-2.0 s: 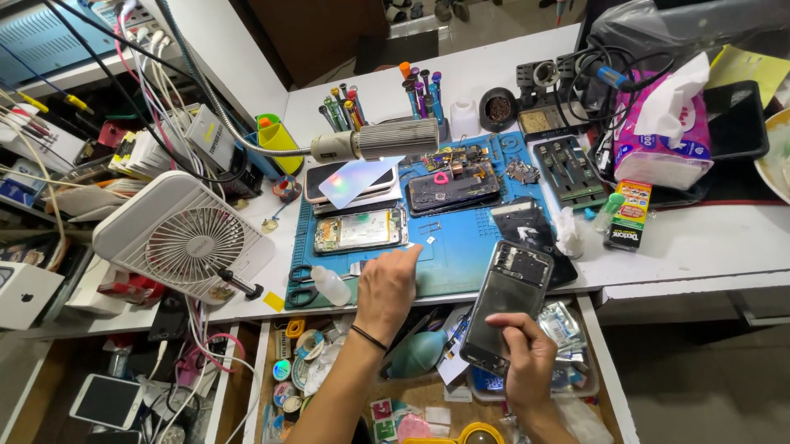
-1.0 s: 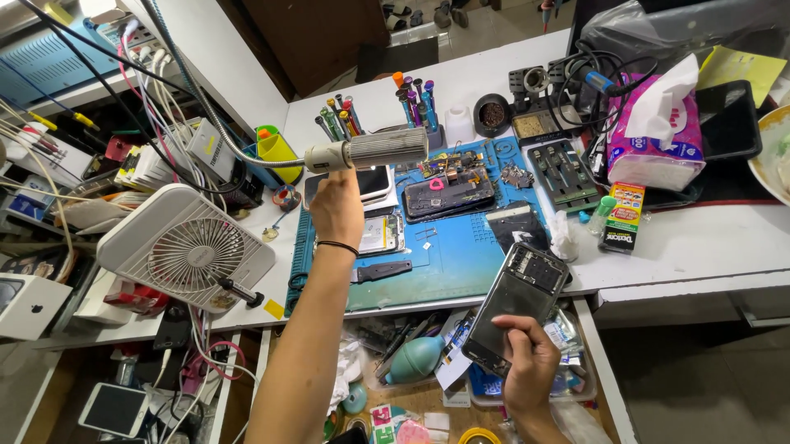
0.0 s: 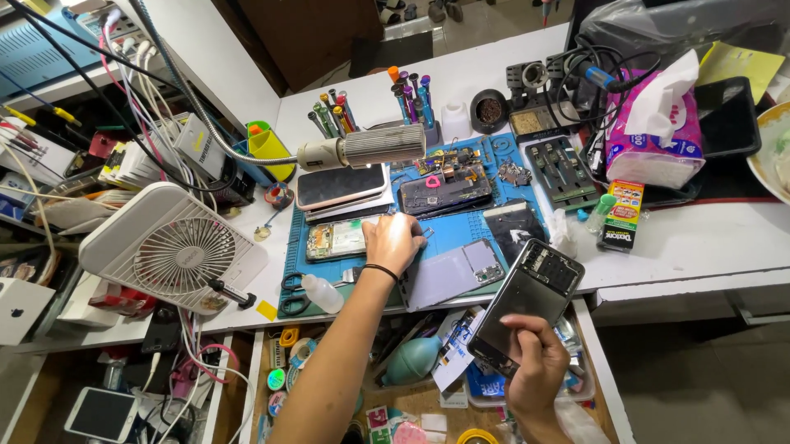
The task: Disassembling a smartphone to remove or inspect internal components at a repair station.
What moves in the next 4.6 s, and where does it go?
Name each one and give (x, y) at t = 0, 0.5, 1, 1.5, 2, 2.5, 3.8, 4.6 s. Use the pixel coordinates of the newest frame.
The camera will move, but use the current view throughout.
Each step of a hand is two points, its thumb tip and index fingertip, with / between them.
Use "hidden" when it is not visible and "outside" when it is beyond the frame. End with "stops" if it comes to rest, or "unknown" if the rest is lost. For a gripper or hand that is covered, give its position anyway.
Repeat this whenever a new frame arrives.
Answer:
opened smartphone chassis: (527, 306) (525, 303) (529, 303) (533, 303) (535, 303) (535, 305) (442, 384) hidden
lavender phone back cover: (454, 273) (454, 273) (454, 273) (454, 273) (461, 271) (459, 246) (452, 234) (452, 234)
dark phone display panel: (515, 229) (515, 229) (515, 229) (515, 229) (515, 229) (515, 229) (522, 226) (356, 337)
tiny metal button strips: (427, 232) (422, 234) (430, 276) stops
left hand: (421, 242)/(420, 242) (409, 236)/(414, 236) (432, 264)/(423, 252) (419, 244)/(428, 244) (455, 313)/(449, 237) (443, 277)/(442, 204) (524, 286)/(570, 269) (325, 326)/(308, 239)
right hand: (523, 333)/(506, 325) (521, 331)/(505, 324) (525, 329)/(508, 321) (530, 329)/(511, 320) (531, 328)/(514, 319) (528, 329)/(513, 322) (451, 372)/(435, 383) (438, 352)/(422, 361)

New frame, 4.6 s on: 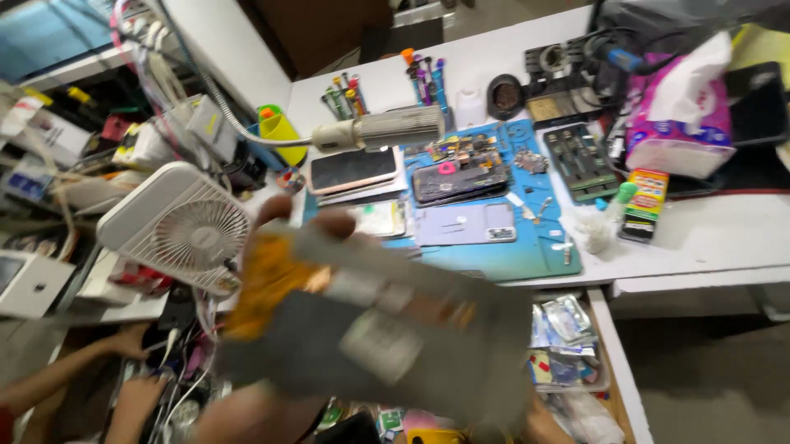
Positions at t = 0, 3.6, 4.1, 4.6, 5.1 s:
left hand: (341, 317)/(325, 228) (351, 396)/(342, 339) (471, 239)/(464, 225) (455, 209)/(455, 181) (446, 190)/(461, 180)
right hand: (449, 345)/(433, 354) (484, 342)/(468, 347) stops

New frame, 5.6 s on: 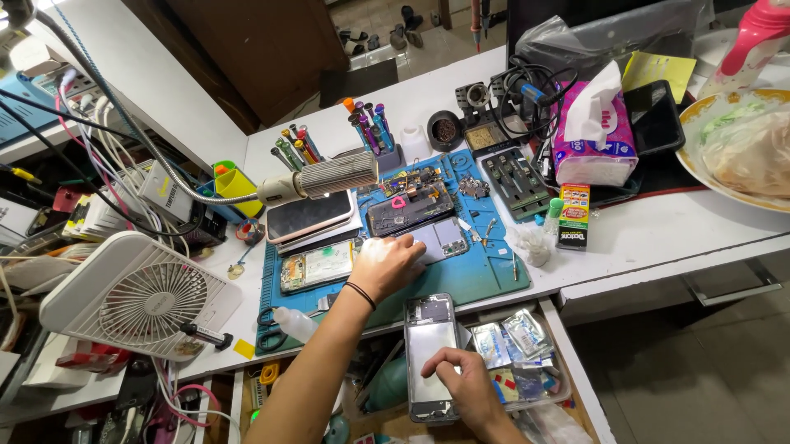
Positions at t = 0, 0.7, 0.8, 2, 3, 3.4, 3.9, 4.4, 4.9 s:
opened smartphone chassis: (433, 356) (433, 356) (433, 356) (434, 358) (449, 338) (450, 336) (447, 337) (441, 343) (470, 315)
small translucent squeeze bottle: (295, 324) (295, 324) (295, 324) (295, 324) (292, 326) (203, 326) (220, 316) (228, 315) (228, 315)
glue tube with black cap: (207, 335) (207, 335) (207, 335) (207, 335) (207, 335) (207, 335) (207, 335) (207, 335) (239, 387)
left hand: (421, 264)/(413, 255) (410, 276)/(402, 241) (410, 275)/(403, 239) (410, 269)/(416, 232) (290, 323)/(236, 295) (225, 325)/(198, 321) (236, 314)/(183, 299) (311, 356)/(302, 397) (262, 417)/(276, 411)
right hand: (438, 367)/(423, 378) (438, 364)/(422, 377) (437, 365)/(422, 377) (438, 366)/(422, 379) (454, 350)/(440, 356) (456, 349)/(443, 356) (451, 351)/(438, 357) (448, 355)/(433, 365) (482, 341)/(469, 353)

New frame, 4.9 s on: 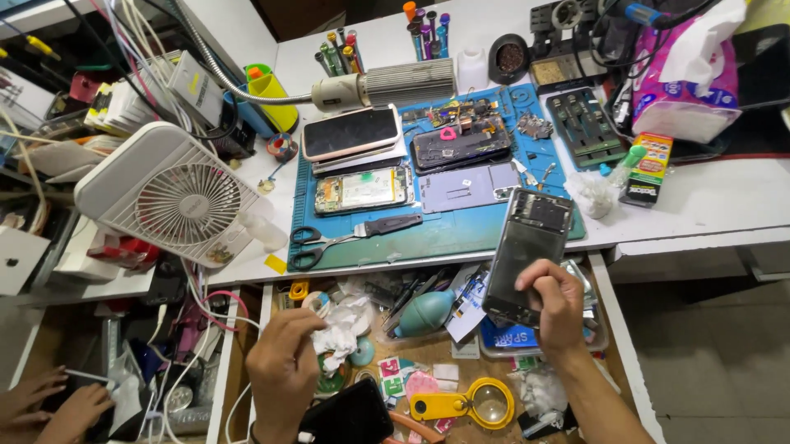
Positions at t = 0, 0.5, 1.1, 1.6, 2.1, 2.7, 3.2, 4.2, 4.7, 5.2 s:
opened smartphone chassis: (527, 257) (513, 266) (508, 268) (498, 275) (500, 275) (498, 274) (499, 272) (496, 274) (490, 282) (491, 281)
glue tube with black cap: (281, 300) (291, 335) (360, 165) (323, 32) hidden hidden hidden hidden hidden hidden
metal tweezers: hidden hidden hidden hidden hidden hidden hidden hidden (367, 51) (384, 37)
left hand: (307, 329)/(322, 325) (298, 345)/(290, 329) (358, 174)/(346, 163) (322, 36)/(313, 27) (330, 31)/(321, 4) (385, 110)/(378, 118) (406, 69)/(414, 70) (392, 47)/(397, 51) (381, 55)/(389, 63) (386, 49)/(393, 58)
right hand: (536, 283)/(521, 293) (521, 289)/(509, 301) (514, 287)/(503, 300) (505, 291)/(493, 305) (508, 295)/(496, 305) (504, 292)/(489, 305) (506, 295)/(493, 307) (502, 294)/(489, 306) (497, 304)/(487, 315) (500, 302)/(489, 313)

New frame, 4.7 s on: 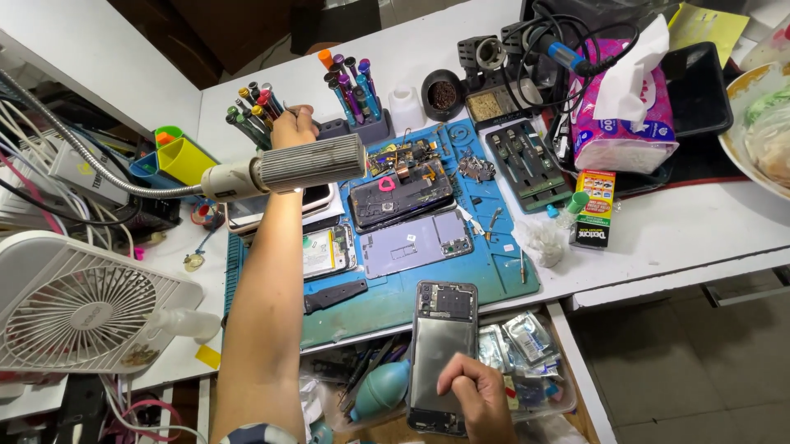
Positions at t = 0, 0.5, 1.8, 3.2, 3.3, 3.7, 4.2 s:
opened smartphone chassis: (443, 356) (446, 352) (412, 352) stops
metal tweezers: (284, 109) (301, 92) (311, 111) stops
dark precision screwdriver: hidden hidden hidden (304, 378) (290, 362) (371, 310) (370, 309)
left hand: (302, 110)/(313, 114) (307, 101)/(319, 108) (342, 384)/(357, 365) (320, 393)/(320, 380) (313, 376)/(297, 347) (387, 319)/(366, 291) (385, 317)/(364, 289)
right hand: (453, 381)/(444, 397) (457, 377)/(446, 392) (424, 373)/(412, 389) (421, 354)/(417, 303) stops

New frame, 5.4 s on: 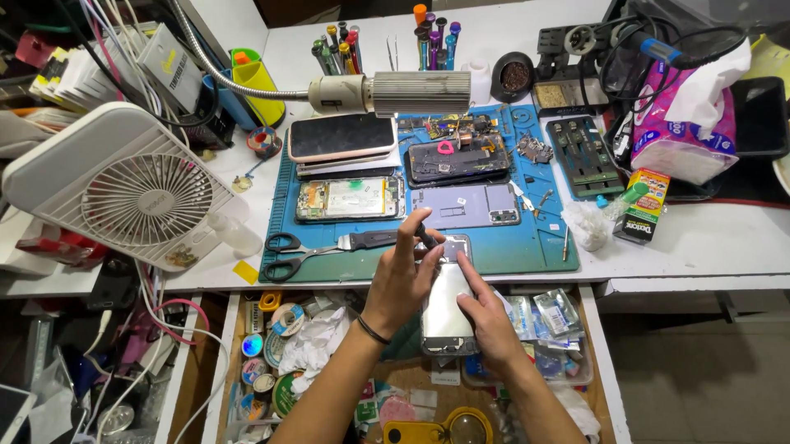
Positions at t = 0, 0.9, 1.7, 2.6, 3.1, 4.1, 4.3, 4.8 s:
dark precision screwdriver: (426, 238) (439, 235) (444, 237) (447, 242) (395, 233) hidden hidden (400, 241)
left hand: (441, 251)/(428, 216) (455, 246)/(441, 231) (466, 251)/(455, 221) (459, 247)/(455, 212) (409, 245)/(404, 213) (353, 277)/(391, 252) (343, 283)/(366, 258) (399, 254)/(389, 258)

